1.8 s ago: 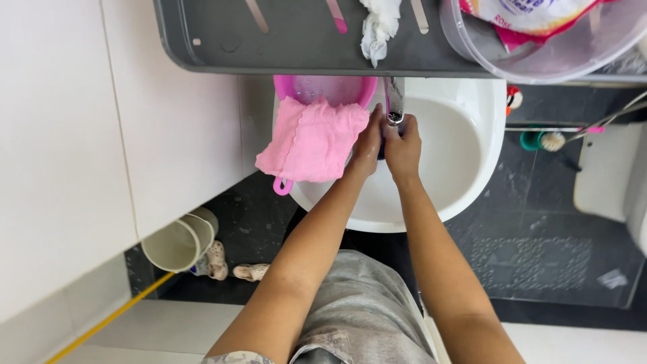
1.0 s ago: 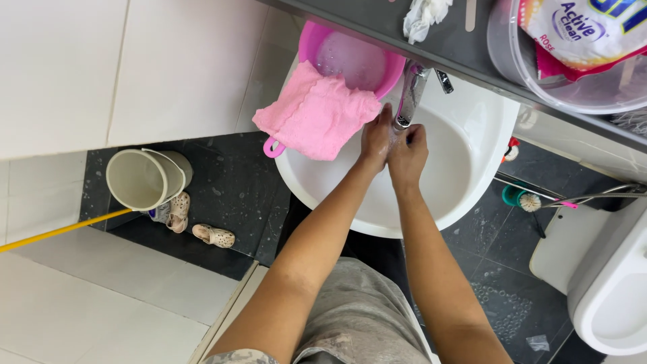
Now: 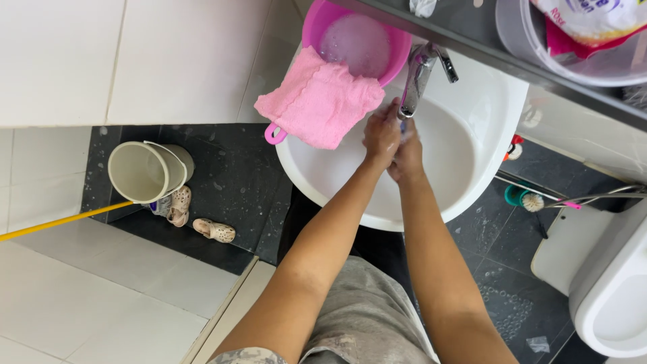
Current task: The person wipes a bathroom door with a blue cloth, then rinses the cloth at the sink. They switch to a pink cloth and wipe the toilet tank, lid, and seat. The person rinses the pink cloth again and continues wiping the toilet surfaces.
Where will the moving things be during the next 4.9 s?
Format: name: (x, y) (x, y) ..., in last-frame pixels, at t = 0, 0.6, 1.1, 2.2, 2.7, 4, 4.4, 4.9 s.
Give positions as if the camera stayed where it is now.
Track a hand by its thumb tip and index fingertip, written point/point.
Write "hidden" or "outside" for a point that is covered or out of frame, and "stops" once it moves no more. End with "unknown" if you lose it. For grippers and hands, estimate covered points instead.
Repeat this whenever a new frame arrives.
blue cloth: (402, 128) (401, 128) (400, 127) (395, 130) hidden (483, 87) stops
pink cloth: (318, 99) (318, 99) (318, 99) (318, 99) (318, 99) (318, 99) (322, 56) (357, 39)
chrome faucet lever: (446, 65) (446, 65) (446, 65) (440, 59) (422, 69) stops
left hand: (398, 102)/(398, 115) (375, 105)/(395, 107) (392, 104)/(395, 112) (399, 103)/(393, 114) (414, 138)/(409, 137) (296, 175)/(290, 162) (287, 149)/(275, 118) (284, 148)/(277, 110)
right hand: (407, 118)/(397, 112) (387, 104)/(381, 111) (413, 119)/(386, 123) (432, 73)/(432, 65) (413, 130)/(387, 134) (313, 177)/(311, 134) (348, 58)/(336, 27) (341, 35)/(353, 34)

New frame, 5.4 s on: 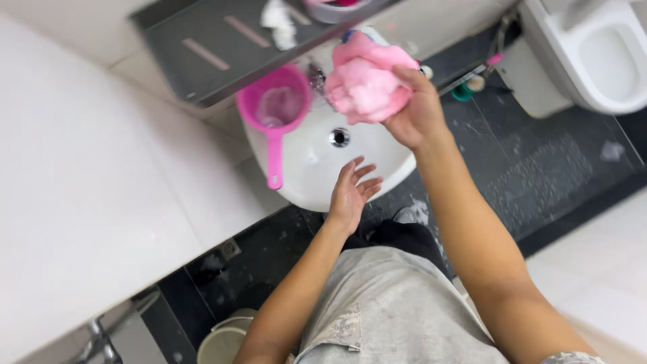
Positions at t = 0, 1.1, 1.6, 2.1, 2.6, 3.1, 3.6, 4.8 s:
pink cloth: (368, 81) (634, 174) (643, 150) (629, 152) outside outside hidden outside
left hand: (352, 166)/(360, 158) outside/(635, 172) outside outside outside outside outside outside
right hand: (399, 66)/(374, 61) outside outside unknown

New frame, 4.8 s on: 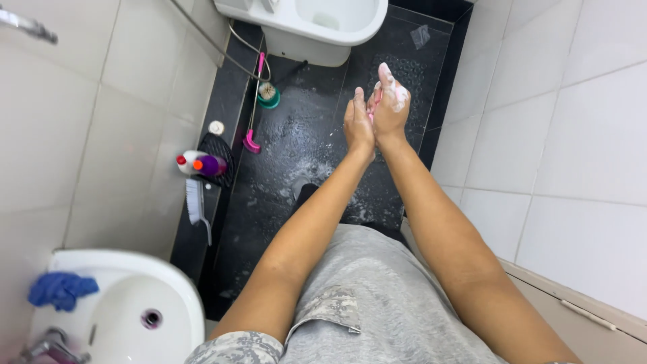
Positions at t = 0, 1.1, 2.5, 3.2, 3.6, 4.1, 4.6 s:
pink cloth: (374, 106) outside outside outside outside outside outside
white toilet lid with seat: (269, 5) (269, 5) outside outside outside outside outside
left hand: (358, 91)/(370, 95) outside outside outside outside (362, 2)/outside outside
right hand: (381, 68)/(375, 94) outside outside outside outside outside outside

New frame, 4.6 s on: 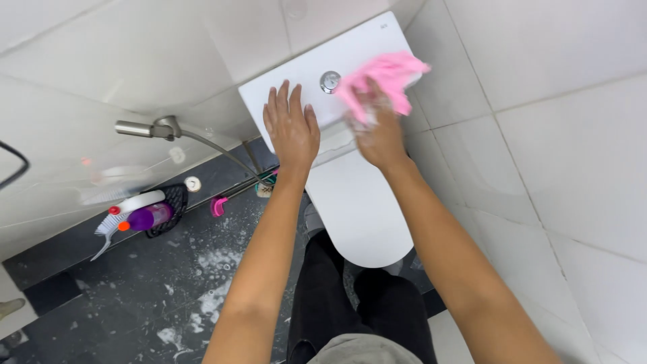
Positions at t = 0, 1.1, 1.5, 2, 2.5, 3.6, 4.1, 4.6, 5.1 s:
pink cloth: (382, 81) (306, 83) (308, 68) (333, 70) (370, 25) (392, 27) (364, 50) (363, 115) (394, 102)
left hand: (310, 108)/(299, 88) (271, 101)/(263, 82) (268, 97)/(255, 81) (269, 97)/(258, 82) (267, 100)/(252, 82) (350, 100)/(308, 60) (335, 81)/(320, 55) stops
right hand: (356, 110)/(365, 88) (309, 93)/(305, 81) (306, 87)/(309, 59) (324, 88)/(319, 69) (340, 47)/(359, 19) (366, 39)/(384, 11) (344, 72)/(355, 61) (370, 112)/(380, 106) (394, 99)/(391, 94)

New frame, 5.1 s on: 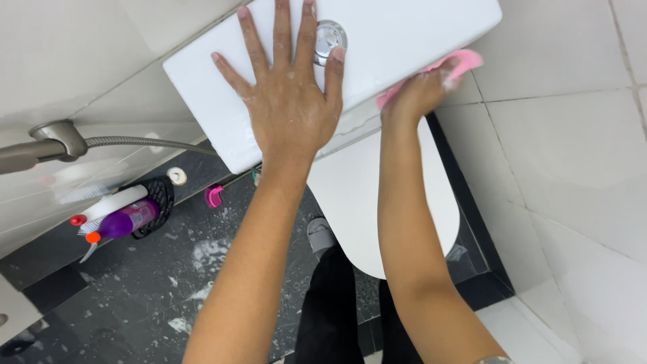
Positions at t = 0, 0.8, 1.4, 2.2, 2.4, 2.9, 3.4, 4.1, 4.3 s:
pink cloth: (440, 73) (381, 101) (320, 128) (321, 150) (327, 132) (295, 139) (189, 186) (198, 104) (225, 114)
left hand: (335, 55)/(311, 6) (326, 53)/(305, 9) (251, 105)/(251, 71) (246, 106)/(240, 75) (245, 105)/(243, 77) (237, 104)/(229, 88) (174, 194)/(163, 165) (207, 110)/(204, 87) (225, 110)/(227, 109)
right hand: (441, 69)/(435, 59) (359, 86)/(352, 76) (336, 109)/(337, 101) (284, 118)/(289, 99) (292, 112)/(292, 92) (295, 141)/(288, 139) (242, 173)/(235, 159) (246, 93)/(241, 33) (249, 99)/(247, 39)

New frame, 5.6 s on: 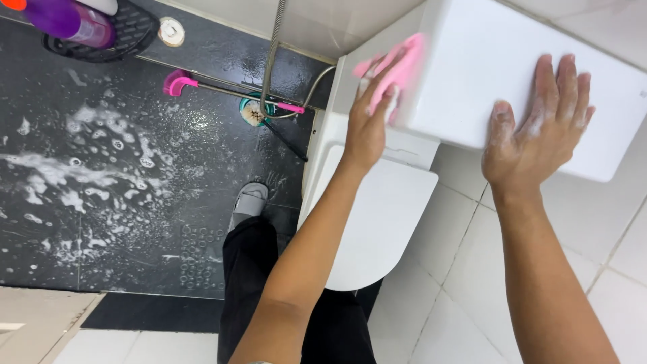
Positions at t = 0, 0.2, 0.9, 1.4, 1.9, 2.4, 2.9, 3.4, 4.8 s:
pink cloth: (394, 71) (348, 94) (371, 211) (346, 173) (413, 175) (351, 201) (325, 243) (387, 237) (327, 205)
left hand: (384, 87)/(381, 64) (346, 101)/(347, 99) (353, 206)/(362, 209) (337, 199)/(328, 178) (335, 196)/(322, 177) (296, 224)/(296, 211) (317, 214)/(316, 193) (334, 219)/(332, 196) (317, 210)/(322, 192)
right hand: (502, 101)/(545, 59) (504, 106)/(548, 68) (366, 208)/(380, 198) (344, 175)/(343, 156) (398, 177)/(415, 166) (332, 211)/(331, 192) (315, 255)/(320, 238) (370, 231)/(393, 223) (304, 221)/(320, 206)

